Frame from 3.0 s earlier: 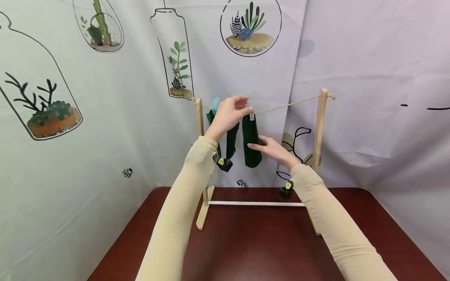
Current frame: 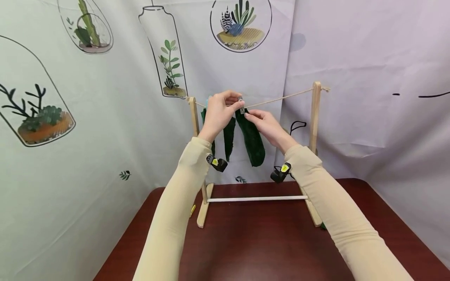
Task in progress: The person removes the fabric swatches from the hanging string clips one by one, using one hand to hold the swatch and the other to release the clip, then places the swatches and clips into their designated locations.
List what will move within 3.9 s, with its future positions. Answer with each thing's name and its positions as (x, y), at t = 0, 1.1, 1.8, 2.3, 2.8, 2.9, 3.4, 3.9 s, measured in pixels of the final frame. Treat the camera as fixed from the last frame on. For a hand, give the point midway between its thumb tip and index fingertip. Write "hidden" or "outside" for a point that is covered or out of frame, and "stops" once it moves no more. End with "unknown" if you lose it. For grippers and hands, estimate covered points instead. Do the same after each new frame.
long dark green fabric swatch: (252, 138) (265, 133) (315, 124) (369, 138) (404, 157) (404, 165) (395, 194) (380, 210)
whitish-gray clothespin: (241, 106) (223, 97) (181, 110) (162, 129) (147, 153) (149, 160) (156, 190) (159, 204)
left hand: (240, 97) (220, 89) (175, 102) (157, 123) (142, 147) (144, 154) (151, 184) (155, 200)
right hand: (242, 113) (257, 109) (317, 97) (367, 106) (407, 125) (406, 133) (401, 169) (378, 188)

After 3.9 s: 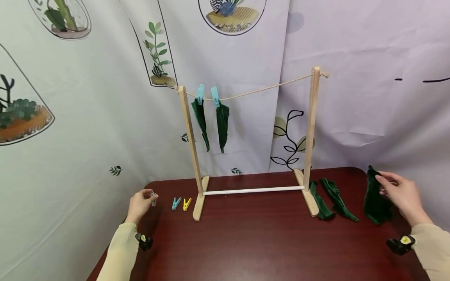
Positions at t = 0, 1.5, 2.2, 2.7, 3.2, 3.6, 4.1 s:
long dark green fabric swatch: (376, 198) (355, 198) (355, 198) (357, 199) (359, 200) (366, 204) (369, 210)
whitish-gray clothespin: (153, 199) (164, 203) stops
left hand: (148, 195) (157, 203) (158, 203) (158, 203) (157, 205) (154, 207) (150, 189)
right hand: (375, 176) (353, 186) (357, 189) unknown

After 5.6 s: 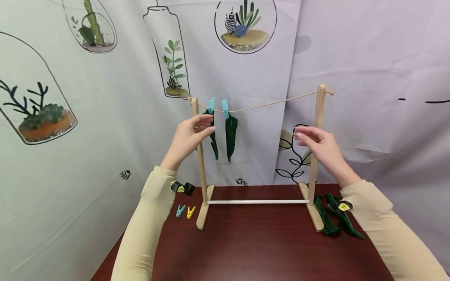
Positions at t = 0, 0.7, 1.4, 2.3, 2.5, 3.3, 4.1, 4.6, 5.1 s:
rectangular dark green fabric swatch: (231, 136) (231, 136) (231, 136) (229, 138) (229, 138) (237, 134) (253, 142) (265, 138) (288, 139)
light blue clothespin: (225, 108) (225, 108) (226, 108) (225, 110) (225, 110) (225, 106) (221, 102) (220, 101) (198, 105)
left hand: (210, 121) (223, 100) (227, 98) (225, 101) (224, 100) (223, 100) (219, 95) (217, 94) (193, 99)
right hand: (295, 131) (266, 117) (239, 121) (230, 121) (230, 119) (235, 115) (248, 120) (260, 117) (288, 115)

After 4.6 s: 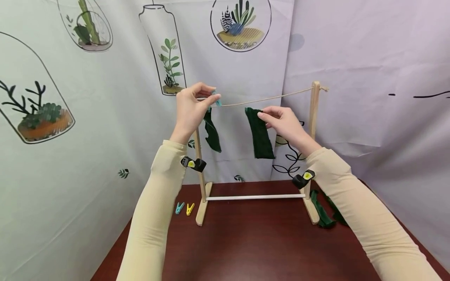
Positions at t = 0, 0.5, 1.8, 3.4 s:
rectangular dark green fabric swatch: (261, 134) (283, 135) (386, 176) hidden
light blue clothespin: (217, 98) (195, 102) (148, 160) (168, 219)
left hand: (215, 91) (191, 97) (144, 157) (165, 218)
right hand: (257, 114) (284, 112) (395, 152) unknown

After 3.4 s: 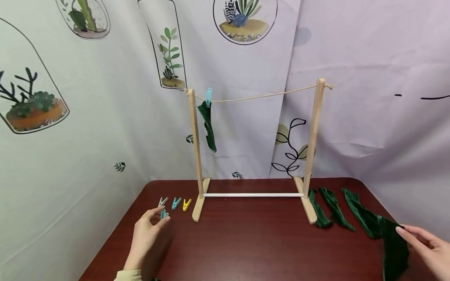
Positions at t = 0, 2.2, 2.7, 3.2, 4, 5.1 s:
light blue clothespin: (164, 215) (173, 220) (173, 219) (173, 219) (171, 223) (171, 223)
left hand: (161, 214) (170, 223) (169, 223) (168, 222) (164, 217) (181, 181)

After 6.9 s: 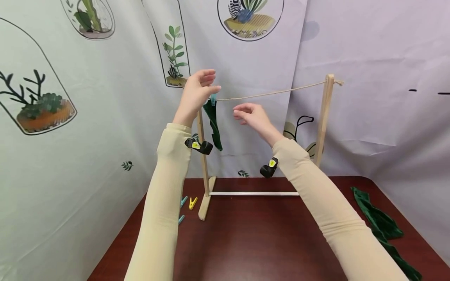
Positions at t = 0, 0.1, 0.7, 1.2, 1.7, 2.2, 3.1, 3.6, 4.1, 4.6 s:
tapered dark green fabric swatch: (214, 124) (214, 124) (211, 125) (216, 126) (217, 128) (220, 130) (263, 141) (302, 144) (330, 166) (344, 195)
light blue clothespin: (213, 99) (213, 99) (214, 97) (213, 98) (214, 96) (213, 87) (177, 97) (157, 113) (155, 150) (168, 184)
left hand: (214, 77) (216, 79) (214, 87) (212, 88) (213, 86) (211, 76) (176, 89) (155, 105) (151, 143) (163, 178)
right hand: (231, 110) (227, 110) (208, 108) (211, 108) (213, 108) (217, 111) (260, 120) (304, 121) (336, 147) (350, 179)

